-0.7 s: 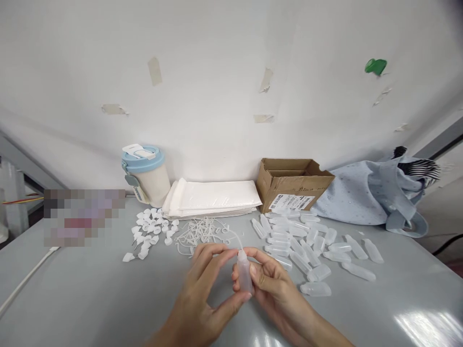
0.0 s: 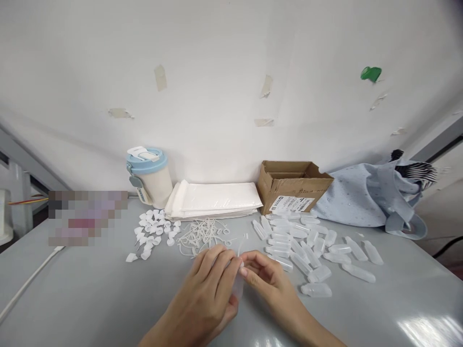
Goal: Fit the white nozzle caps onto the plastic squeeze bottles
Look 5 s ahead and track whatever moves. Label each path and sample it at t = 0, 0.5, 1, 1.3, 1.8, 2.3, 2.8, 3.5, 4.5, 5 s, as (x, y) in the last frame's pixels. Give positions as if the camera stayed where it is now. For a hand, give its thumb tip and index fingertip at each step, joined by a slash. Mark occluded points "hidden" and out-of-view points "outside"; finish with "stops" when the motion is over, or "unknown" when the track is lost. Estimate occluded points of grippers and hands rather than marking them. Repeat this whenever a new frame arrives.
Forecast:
translucent squeeze bottle: (238, 284) (238, 285) (239, 285) (240, 285) (244, 286) (248, 292) (250, 292) (242, 288) (134, 311) (129, 312)
white nozzle cap with tether: (239, 259) (240, 259) (240, 264) (240, 262) (243, 263) (248, 265) (251, 267) (243, 266) (143, 288) (141, 289)
left hand: (230, 281)/(242, 261) (230, 282)/(242, 263) (230, 282)/(243, 263) (231, 284)/(245, 262) (231, 293)/(246, 263) (232, 306)/(247, 265) (231, 300)/(248, 264) (234, 297)/(246, 269) (116, 329)/(144, 293) (111, 331)/(142, 296)
right hand: (240, 267)/(237, 267) (242, 263)/(236, 265) (240, 265)/(233, 268) (241, 264)/(232, 266) (247, 263)/(233, 269) (252, 268)/(242, 269) (254, 268)/(246, 268) (239, 267)/(244, 273) (246, 254)/(247, 251) (250, 248)/(251, 248)

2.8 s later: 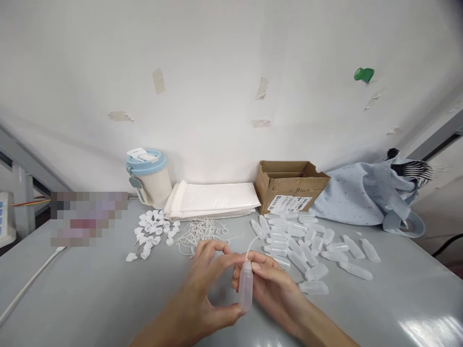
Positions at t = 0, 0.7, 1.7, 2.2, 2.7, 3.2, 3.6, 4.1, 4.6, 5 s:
translucent squeeze bottle: (246, 288) (239, 285) (132, 310) (126, 311) (121, 310) (122, 307) (123, 308) (130, 306) (137, 300) (137, 296)
white nozzle cap with tether: (247, 264) (240, 263) (142, 286) (140, 288) (138, 287) (140, 286) (140, 287) (147, 285) (150, 279) (149, 274)
left hand: (229, 297)/(245, 262) (232, 295)/(243, 267) (116, 326)/(143, 292) (111, 328)/(141, 294) (106, 339)/(146, 282) (115, 328)/(150, 280) (107, 335)/(147, 277) (119, 331)/(152, 278) (133, 322)/(155, 280) (139, 318)/(154, 276)
right hand: (250, 265)/(242, 265) (236, 265)/(241, 270) (243, 252)/(245, 249) (247, 246)/(248, 246) (251, 243)/(250, 244) (254, 240)/(254, 242) (255, 239)/(255, 240) (256, 238)/(255, 240) (257, 239)/(256, 240) (259, 235)/(260, 235)

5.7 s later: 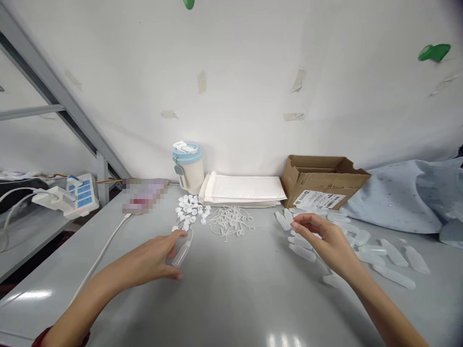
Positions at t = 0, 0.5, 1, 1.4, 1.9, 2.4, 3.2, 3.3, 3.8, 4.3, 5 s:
translucent squeeze bottle: (302, 253) (302, 249) (300, 252) (285, 253) (277, 258) (274, 259) (273, 258) (273, 258) (272, 259) (271, 260) (266, 264)
white nozzle cap with tether: hidden hidden (226, 227) (253, 244) (261, 251) (267, 246) (269, 243) (269, 243) (268, 243) (268, 244) (265, 249)
left hand: (181, 272)/(186, 238) (234, 227)/(231, 223) (225, 225)/(227, 232) (248, 242)/(253, 252) (255, 250)/(260, 260) (250, 245)/(261, 241) (270, 263)/(271, 249) (271, 263)/(270, 247) (269, 264)/(272, 251) (264, 267)/(272, 248) (263, 277)/(272, 254)
right hand: (294, 223)/(292, 224) (298, 245)/(294, 243) (305, 255)/(293, 251) (280, 256)/(273, 247) (274, 263)/(263, 247) (268, 255)/(267, 251) (268, 248)/(267, 246) (268, 248)/(267, 245) (268, 245)/(266, 247) (269, 246)/(264, 246) (262, 250)/(266, 255)

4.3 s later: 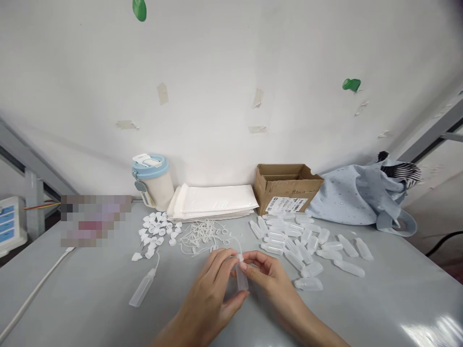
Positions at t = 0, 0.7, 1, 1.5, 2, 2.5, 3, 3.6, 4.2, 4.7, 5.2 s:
translucent squeeze bottle: (242, 277) (238, 282) (205, 291) (149, 295) (151, 293) stops
translucent squeeze bottle: (273, 249) (273, 249) (273, 249) (273, 249) (273, 249) (273, 249) (272, 247) (270, 246) (271, 253) (247, 265) (246, 270)
white nozzle cap with tether: (240, 258) (238, 264) (208, 271) (159, 275) stops
white nozzle cap with tether: hidden hidden hidden hidden hidden hidden hidden (212, 249) (212, 238) (234, 251) (241, 256)
left hand: (238, 285)/(243, 263) (237, 295)/(244, 269) (200, 306)/(209, 276) (147, 322)/(163, 281) (147, 320)/(164, 278) (147, 314)/(165, 273) (181, 273)/(185, 253) (213, 248)/(211, 255) (211, 239)/(214, 241) (229, 254)/(234, 256) (233, 263)/(244, 263)
right hand: (239, 262)/(236, 262) (234, 267)/(239, 271) (226, 281)/(230, 283) (231, 272)/(231, 279) (230, 270)/(231, 281) (231, 270)/(232, 281) (255, 247)/(252, 253) (270, 247)/(262, 245) (280, 255)/(266, 253) (245, 272)/(242, 257) (244, 273)/(241, 256)

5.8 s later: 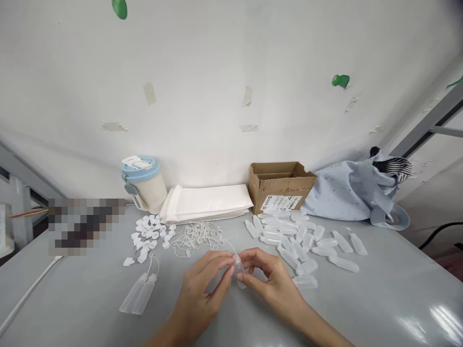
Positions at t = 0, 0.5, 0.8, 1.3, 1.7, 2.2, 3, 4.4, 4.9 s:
translucent squeeze bottle: (240, 274) (241, 275) (239, 278) (192, 291) (153, 301) (147, 303) stops
translucent squeeze bottle: (251, 229) (251, 229) (251, 229) (251, 229) (251, 229) (251, 229) (251, 229) (250, 233) (235, 266)
white nozzle cap with tether: (237, 259) (239, 258) (238, 259) (193, 271) (159, 283) (154, 284) (155, 283) hidden (158, 280)
white nozzle cap with tether: hidden hidden hidden hidden hidden hidden hidden (205, 246) (221, 258)
left hand: (228, 268)/(239, 265) (228, 271)/(240, 265) (236, 292)/(240, 258) (186, 297)/(197, 272) (149, 309)/(166, 282) (142, 310)/(163, 281) (138, 310)/(161, 282) (200, 250)/(205, 253) (215, 264)/(221, 262)
right hand: (238, 276)/(234, 264) (236, 270)/(239, 262) (235, 271)/(240, 266) (231, 278)/(231, 270) (235, 264)/(237, 263) (237, 261)/(238, 262) (247, 246)/(249, 246) (252, 241)/(244, 242) (236, 272)/(233, 263)

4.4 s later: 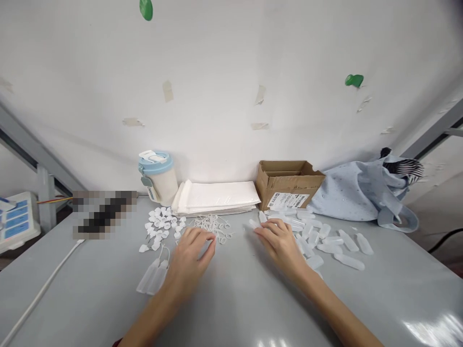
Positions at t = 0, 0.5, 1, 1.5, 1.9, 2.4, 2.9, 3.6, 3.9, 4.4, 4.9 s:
translucent squeeze bottle: (258, 227) (244, 256) (242, 263) (246, 273) (240, 269) (181, 280) (176, 280) stops
white nozzle cap with tether: (215, 237) (231, 248) (237, 250) (241, 253) (238, 252) (187, 262) (182, 263) stops
left hand: (211, 241)/(215, 244) (225, 253)/(232, 252) (232, 260)/(244, 260) (242, 281)/(244, 248) (233, 275)/(241, 249) (174, 292)/(190, 267) (166, 293)/(185, 269) (167, 296)/(184, 269) (172, 297)/(187, 268) (169, 294)/(184, 268) (168, 294)/(184, 267)
right hand: (259, 235)/(252, 235) (245, 262)/(242, 254) (241, 268)/(235, 248) (249, 265)/(237, 256) (244, 263)/(232, 260) (245, 258)/(237, 251) (245, 255)/(238, 251) (245, 253)/(238, 250) (246, 252)/(239, 248) stops

